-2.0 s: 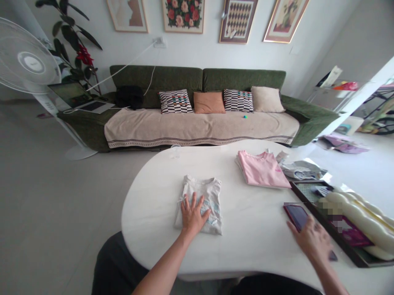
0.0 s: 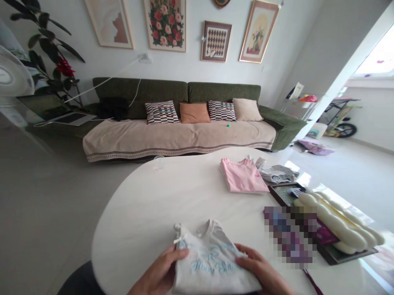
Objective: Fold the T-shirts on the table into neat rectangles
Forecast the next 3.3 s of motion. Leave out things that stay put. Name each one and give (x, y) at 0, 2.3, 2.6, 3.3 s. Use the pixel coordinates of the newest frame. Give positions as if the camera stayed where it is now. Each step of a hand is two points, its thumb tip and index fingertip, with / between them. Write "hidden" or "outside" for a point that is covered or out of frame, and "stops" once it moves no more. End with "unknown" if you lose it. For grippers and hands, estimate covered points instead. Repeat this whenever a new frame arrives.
white T-shirt with light blue lettering: (208, 261) (236, 175) hidden hidden
stack of folded pink and white T-shirts: (244, 176) (237, 183) (205, 179) (125, 254)
left hand: (189, 251)/(196, 245) (154, 234)/(156, 225) (145, 227)/(148, 220) (92, 248)/(92, 249)
right hand: (237, 259)/(229, 249) (243, 177)/(245, 175) (201, 176)/(206, 169) (145, 236)/(147, 231)

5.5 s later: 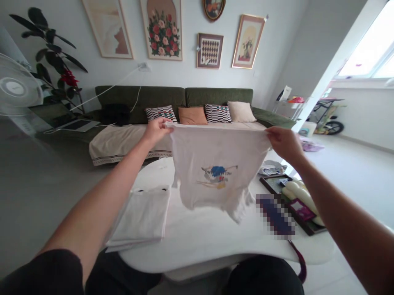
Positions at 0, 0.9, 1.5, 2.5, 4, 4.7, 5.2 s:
white T-shirt with blue cartoon print: (215, 170) (218, 207) (219, 208) (215, 203) (216, 208) (224, 204) (221, 207)
left hand: (179, 131)/(174, 126) (208, 202)/(210, 195) (208, 205)/(203, 193) (208, 205)/(203, 192) (208, 208)/(204, 193) (215, 233)/(213, 213) unknown
right hand: (270, 132)/(264, 133) (233, 214)/(231, 204) (241, 177)/(239, 173) (214, 176)/(214, 172) (222, 203)/(224, 194) (241, 222)/(246, 209) (242, 221)/(246, 209)

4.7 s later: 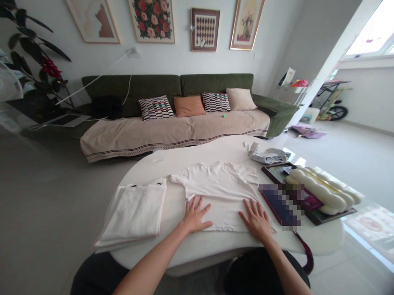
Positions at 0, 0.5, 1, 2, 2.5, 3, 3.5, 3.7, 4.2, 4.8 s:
right hand: (242, 215)/(246, 202) (242, 214)/(247, 201) (244, 214)/(248, 201) (197, 262)/(196, 231) (241, 235)/(240, 217) (223, 189)/(223, 182) (212, 163)/(213, 161) (211, 165)/(212, 163) (214, 165)/(212, 165) (219, 162)/(220, 163)

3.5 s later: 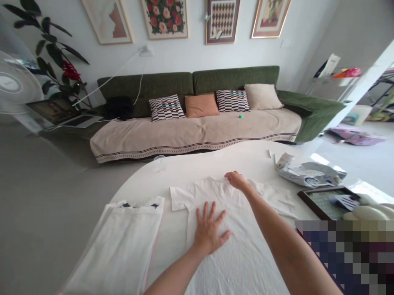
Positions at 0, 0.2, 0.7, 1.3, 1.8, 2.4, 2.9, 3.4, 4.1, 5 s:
white T-shirt with blue cartoon print: (237, 239) (237, 238) (237, 236) (237, 233) (237, 233) (240, 234) (239, 248) (237, 244) (233, 255) (248, 252)
right hand: (225, 179)/(226, 176) (224, 181)/(225, 177) (228, 181)/(226, 180) (235, 177)/(235, 178) (218, 179)/(216, 174) (205, 184)/(211, 175) (251, 208)/(257, 196) (219, 284)/(222, 255) outside outside/(234, 293)

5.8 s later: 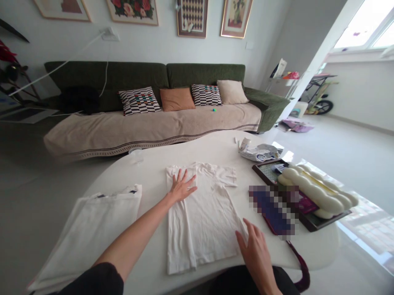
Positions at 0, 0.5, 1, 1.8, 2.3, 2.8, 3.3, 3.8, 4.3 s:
white T-shirt with blue cartoon print: (202, 215) (203, 208) (193, 215) (189, 214) (190, 212) (193, 210) (188, 230) (181, 239) (186, 218)
left hand: (196, 189)/(195, 178) (236, 184)/(234, 180) (186, 174)/(189, 172) (198, 176)/(200, 170) (206, 171)/(201, 161) (190, 256)/(192, 224) (158, 293)/(182, 280) (158, 267)/(163, 264) (164, 194)/(166, 193)
right hand: (238, 232)/(241, 221) (239, 229)/(243, 231) (225, 258)/(208, 238) (210, 230)/(202, 216) (201, 235)/(200, 215) (201, 234)/(200, 214) (225, 286)/(206, 266) (217, 241)/(207, 237) (201, 193)/(198, 190)

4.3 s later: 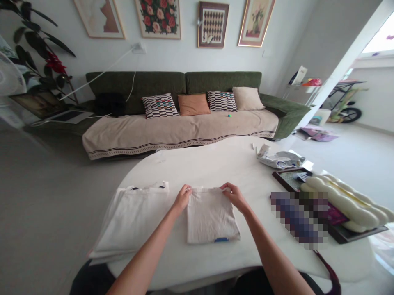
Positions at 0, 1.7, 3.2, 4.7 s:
white T-shirt with blue cartoon print: (211, 216) (210, 217) (241, 168) (254, 176)
white T-shirt with navy details: (134, 216) (134, 216) (134, 216) (142, 213)
left hand: (191, 192)/(192, 191) (217, 212)/(200, 186) (242, 181)/(236, 172) (139, 202)/(144, 197)
right hand: (225, 193)/(221, 191) (217, 181)/(208, 186) (244, 178)/(243, 171) (209, 252)/(208, 230)

